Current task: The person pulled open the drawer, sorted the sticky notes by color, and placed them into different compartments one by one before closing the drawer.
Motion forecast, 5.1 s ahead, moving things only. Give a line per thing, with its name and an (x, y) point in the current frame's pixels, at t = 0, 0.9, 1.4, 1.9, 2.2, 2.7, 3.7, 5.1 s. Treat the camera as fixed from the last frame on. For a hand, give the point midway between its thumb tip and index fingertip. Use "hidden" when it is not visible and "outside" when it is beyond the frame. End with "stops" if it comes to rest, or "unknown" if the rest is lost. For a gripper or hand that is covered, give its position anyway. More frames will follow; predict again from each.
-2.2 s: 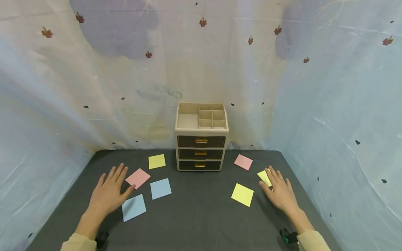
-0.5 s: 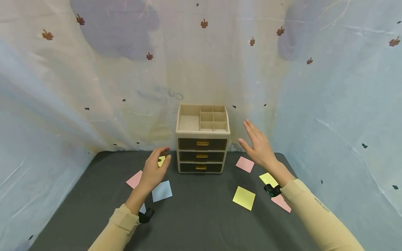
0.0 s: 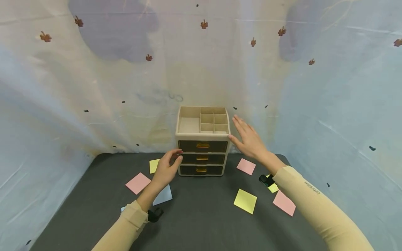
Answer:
smoky transparent drawer with gold handle: (203, 146) (203, 146) (203, 146) (203, 146) (204, 146) (203, 147) (203, 149) (204, 157)
left hand: (179, 153) (194, 152) (197, 148) (200, 147) (200, 147) (200, 148) (200, 155) (201, 168)

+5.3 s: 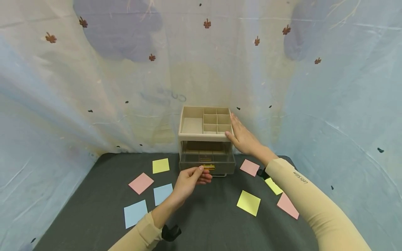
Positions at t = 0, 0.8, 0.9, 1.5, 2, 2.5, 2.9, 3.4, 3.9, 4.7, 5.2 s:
left hand: (204, 170) (205, 176) (205, 176) (204, 176) (196, 184) (175, 186) (163, 183) (156, 185) (158, 191) (158, 194) (158, 194)

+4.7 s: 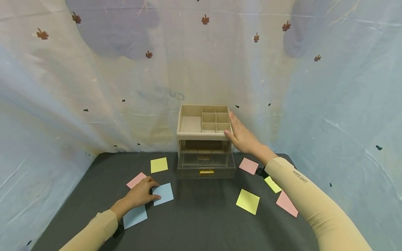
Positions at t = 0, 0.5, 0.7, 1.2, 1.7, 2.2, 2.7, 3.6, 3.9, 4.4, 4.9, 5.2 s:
blue sticky note pad: (163, 194) (163, 194) (163, 193) (163, 193) (163, 193) (163, 193) (163, 187) (164, 171) (164, 167) (163, 158) (163, 149) (165, 145)
left hand: (157, 194) (157, 194) (156, 193) (156, 191) (154, 186) (155, 187) (155, 181) (153, 165) (152, 162) (150, 154) (149, 146) (151, 142)

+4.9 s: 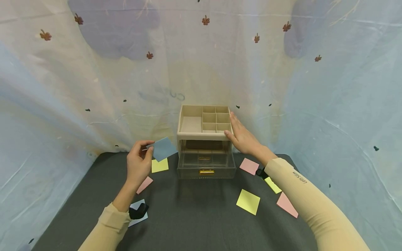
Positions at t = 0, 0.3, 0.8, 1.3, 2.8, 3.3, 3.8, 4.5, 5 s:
blue sticky note pad: (163, 149) (165, 144) (177, 138) (195, 138) (220, 158) (220, 160) (220, 161) (219, 162) (219, 165)
left hand: (150, 145) (152, 142) (164, 135) (183, 133) (213, 151) (214, 154) (214, 157) (214, 159) (213, 162)

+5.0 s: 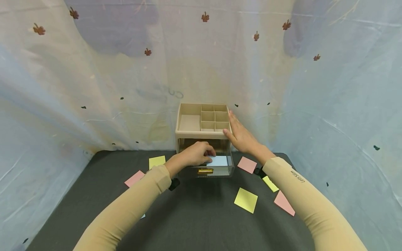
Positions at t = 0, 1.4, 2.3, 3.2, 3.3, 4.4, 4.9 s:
left hand: (212, 160) (211, 149) (190, 148) (159, 165) (154, 169) (124, 203) (123, 211)

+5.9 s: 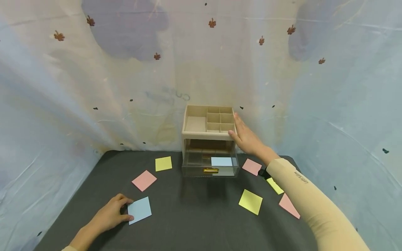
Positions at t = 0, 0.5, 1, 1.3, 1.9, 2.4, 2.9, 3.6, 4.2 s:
blue sticky note pad: (139, 211) (140, 210) (141, 209) (141, 208) (142, 207) (147, 199) (155, 182) (161, 163) (167, 151)
left hand: (131, 213) (130, 213) (130, 208) (129, 203) (129, 202) (135, 194) (142, 177) (147, 158) (153, 146)

